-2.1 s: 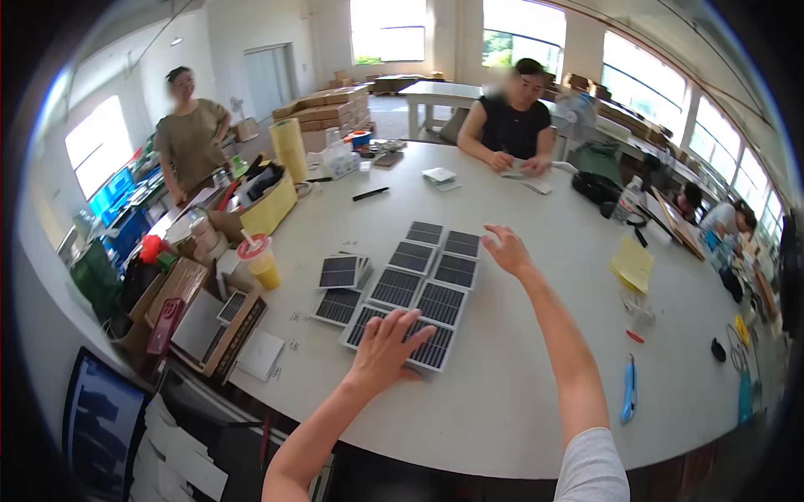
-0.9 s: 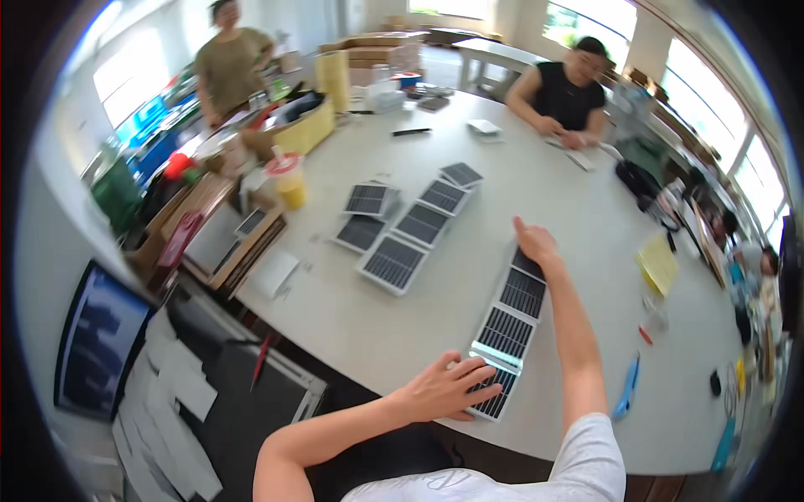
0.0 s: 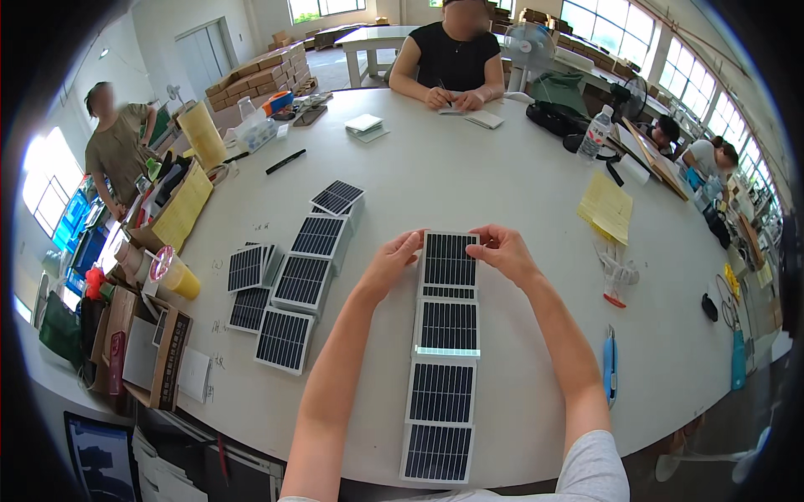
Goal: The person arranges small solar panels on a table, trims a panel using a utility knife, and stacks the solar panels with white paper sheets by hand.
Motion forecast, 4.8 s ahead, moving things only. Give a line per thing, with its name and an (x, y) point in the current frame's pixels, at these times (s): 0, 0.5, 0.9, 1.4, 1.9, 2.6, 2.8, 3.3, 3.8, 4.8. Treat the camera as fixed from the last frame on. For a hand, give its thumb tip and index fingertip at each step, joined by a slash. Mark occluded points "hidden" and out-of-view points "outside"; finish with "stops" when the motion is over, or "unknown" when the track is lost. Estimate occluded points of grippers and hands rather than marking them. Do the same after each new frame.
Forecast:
small white-backed solar panel: (450, 260) (465, 227) (460, 234) hidden hidden hidden hidden hidden hidden hidden
small white-backed solar panel: hidden hidden hidden (458, 244) (471, 220) (469, 220) (469, 220) hidden hidden hidden
small white-backed solar panel: hidden hidden hidden hidden hidden (453, 265) (451, 265) (472, 222) hidden hidden
small white-backed solar panel: hidden hidden hidden hidden hidden hidden hidden (459, 263) (472, 227) hidden
left hand: (420, 235)/(429, 232) (436, 281)/(435, 248) (429, 274)/(423, 239) (432, 273)/(424, 239) (433, 278)/(434, 248) (433, 272)/(439, 237) (437, 272)/(441, 236) (437, 271)/(440, 231) (431, 283)/(432, 246) (433, 281)/(430, 245)
right hand: (469, 245)/(470, 236) (489, 242)/(484, 232) (490, 220)/(489, 218) (479, 227)/(478, 235) (494, 227)/(492, 222) (462, 247)/(475, 233) (445, 265)/(460, 241) (482, 235)/(478, 230) (484, 239)/(488, 239) (470, 239)/(479, 223)

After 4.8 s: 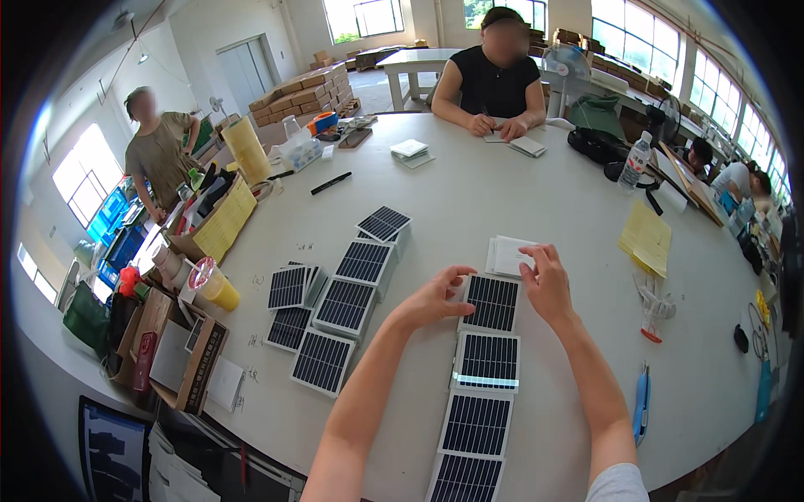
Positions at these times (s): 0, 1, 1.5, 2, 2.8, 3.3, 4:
small white-backed solar panel: hidden (490, 299) (511, 245) (513, 254) hidden hidden hidden
small white-backed solar panel: hidden hidden hidden (486, 301) (514, 256) hidden hidden
small white-backed solar panel: hidden hidden hidden hidden (487, 300) (515, 257) hidden
small white-backed solar panel: hidden hidden hidden hidden hidden (487, 298) (519, 243)
right hand: (512, 270)/(522, 254) (505, 277)/(510, 272) (533, 257)/(532, 252) (490, 296)/(504, 273) (516, 276)/(527, 297) (553, 258)/(558, 266) (538, 251)/(537, 248)

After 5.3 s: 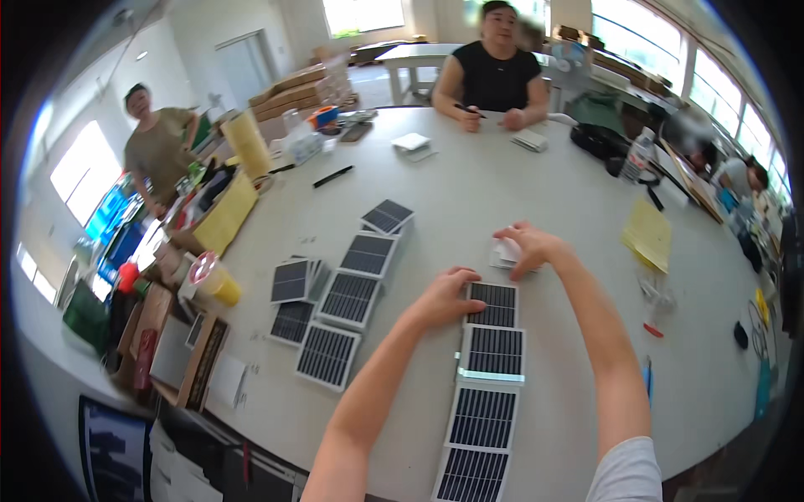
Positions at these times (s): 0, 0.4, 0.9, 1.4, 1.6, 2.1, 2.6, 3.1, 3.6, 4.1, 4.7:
stack of small solar panels: (491, 304) (522, 307) (527, 304) (524, 294) (523, 290) (520, 281) (524, 284) (521, 295) (526, 289) (523, 291) (531, 282)
stack of white-backed solar panels: (507, 252) (540, 251) (537, 245) stops
left hand: (481, 307)/(478, 280) (505, 309)/(504, 281) (524, 305)/(520, 277) (545, 276)/(535, 243) (536, 265)/(523, 235) (525, 293)/(515, 244) (504, 320)/(511, 252) (503, 324)/(515, 255) (506, 322)/(512, 251) (507, 322)/(510, 261) (505, 325)/(510, 262)
right hand: (518, 282)/(500, 236) (533, 271)/(519, 245) (566, 311)/(567, 284) (585, 271)/(582, 257) (563, 264)/(561, 252) (545, 280)/(549, 258) (546, 284)/(544, 255) (542, 295)/(539, 266) (547, 292)/(543, 262) (544, 294)/(540, 265) (473, 387)/(449, 355)

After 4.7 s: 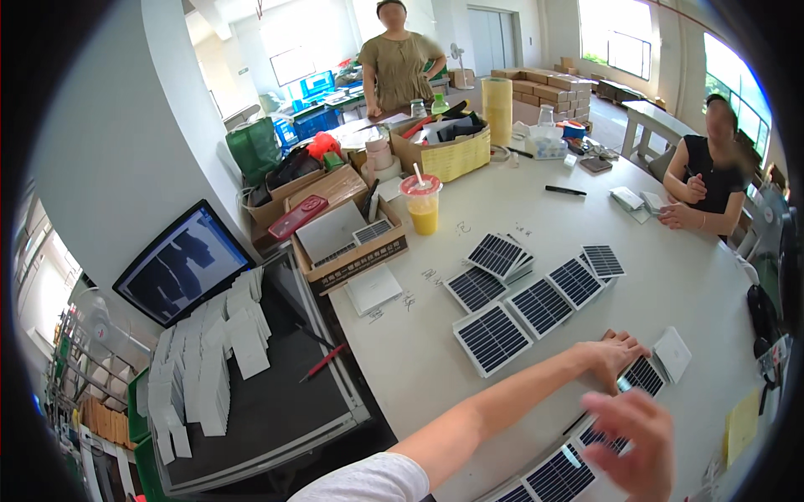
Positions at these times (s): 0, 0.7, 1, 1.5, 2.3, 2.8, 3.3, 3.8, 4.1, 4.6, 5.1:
stack of small solar panels: (639, 379) (625, 379) (623, 383) (618, 388) stops
small white-backed solar panel: hidden hidden (619, 381) (673, 342) hidden hidden hidden hidden hidden hidden hidden
small white-backed solar panel: hidden hidden hidden hidden (631, 371) (666, 350) hidden hidden hidden hidden hidden
small white-backed solar panel: hidden hidden hidden hidden hidden hidden (616, 368) (631, 370) (643, 371) (637, 361) (686, 359)
left hand: (594, 401)/(630, 352) (589, 391)/(625, 340) (593, 393)/(623, 344) (598, 374)/(618, 329) (624, 329)/(625, 330) (630, 373)/(631, 340) (609, 370)/(621, 337) (652, 389)/(667, 345) (654, 359)/(669, 316) (636, 311)/(643, 308) (626, 340)/(631, 329)
right hand: (580, 429)/(586, 392) (636, 378)/(639, 366) (642, 374)/(636, 374) (680, 363)/(682, 359) (655, 368)/(643, 375) (671, 371)/(675, 360) (642, 372)/(644, 362) (649, 356)/(643, 351) (660, 360)/(654, 360) (674, 355)/(660, 361) (702, 368)/(691, 366)

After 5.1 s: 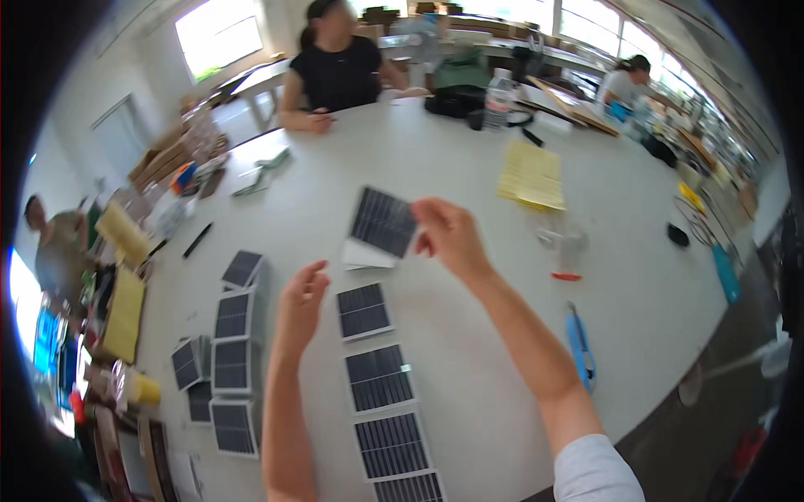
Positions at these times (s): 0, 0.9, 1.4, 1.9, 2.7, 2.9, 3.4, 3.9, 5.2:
stack of small solar panels: (363, 311) (345, 323) (343, 316) (347, 331) (343, 344) stops
stack of white-backed solar panels: (368, 255) (347, 243) (314, 138) stops
small white-backed solar panel: hidden hidden hidden (351, 314) (344, 261) (344, 261) (344, 261) (344, 261) hidden
left hand: (319, 281)/(319, 265) (352, 347)/(331, 287) (352, 337)/(334, 286) (355, 339)/(340, 286) (342, 327)/(327, 284) (337, 303)/(327, 280) (334, 295)/(327, 274) (336, 296)/(331, 275) (343, 304)/(329, 277)
right hand: (408, 208)/(399, 217) (370, 271)/(353, 222) (354, 295)/(360, 264) (368, 281)/(373, 280) (373, 272)/(374, 283) (377, 250)/(378, 267) (379, 249)/(389, 253) (372, 253)/(377, 256) (380, 234)/(380, 241)

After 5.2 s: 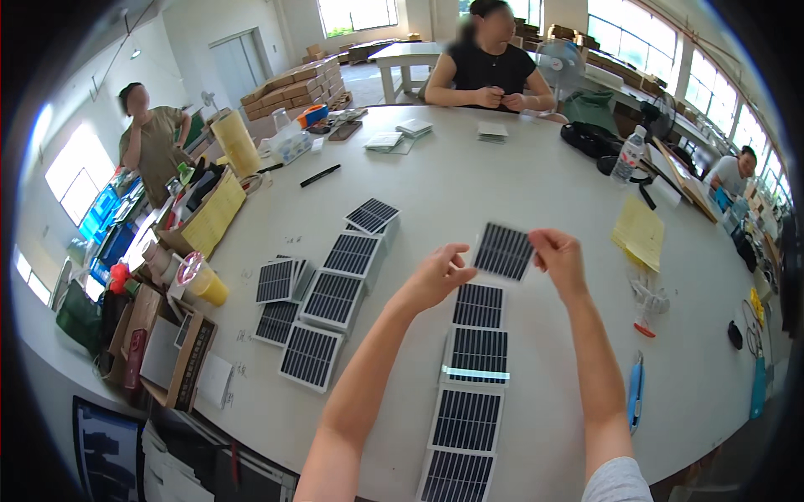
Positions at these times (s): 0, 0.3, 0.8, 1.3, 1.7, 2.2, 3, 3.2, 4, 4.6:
stack of small solar panels: (477, 355) (477, 355) (477, 355) (477, 355) (477, 355) (477, 355) (477, 355) (477, 355) (473, 322) (479, 319)
stack of small solar panels: (479, 305) (492, 299) (489, 309) (489, 309) (489, 309) (492, 289) (501, 217) stops
small white-backed solar panel: (504, 251) (510, 251) (522, 248) (522, 248) (522, 248) hidden hidden hidden hidden hidden
small white-backed solar panel: hidden hidden (483, 269) (497, 270) (513, 231) (507, 248) hidden hidden hidden hidden
small white-backed solar panel: hidden hidden hidden hidden hidden hidden hidden hidden (486, 301) (497, 265)
left hand: (476, 281)/(467, 254) (469, 319)/(472, 272) (472, 270)/(470, 237) (489, 275)/(482, 231) (457, 289)/(458, 244) (470, 274)/(469, 262) (442, 270)/(441, 260) (442, 321)/(444, 306) (463, 352)/(460, 269) (465, 347)/(456, 277)
right hand: (531, 235)/(526, 241) (523, 265)/(523, 261) (709, 298)/(682, 347) (509, 253)/(508, 250) (531, 237)/(525, 239) (508, 264)/(503, 264) (508, 237)/(511, 225) (513, 298)/(512, 283) (504, 299)/(504, 280) (492, 302)/(497, 280)

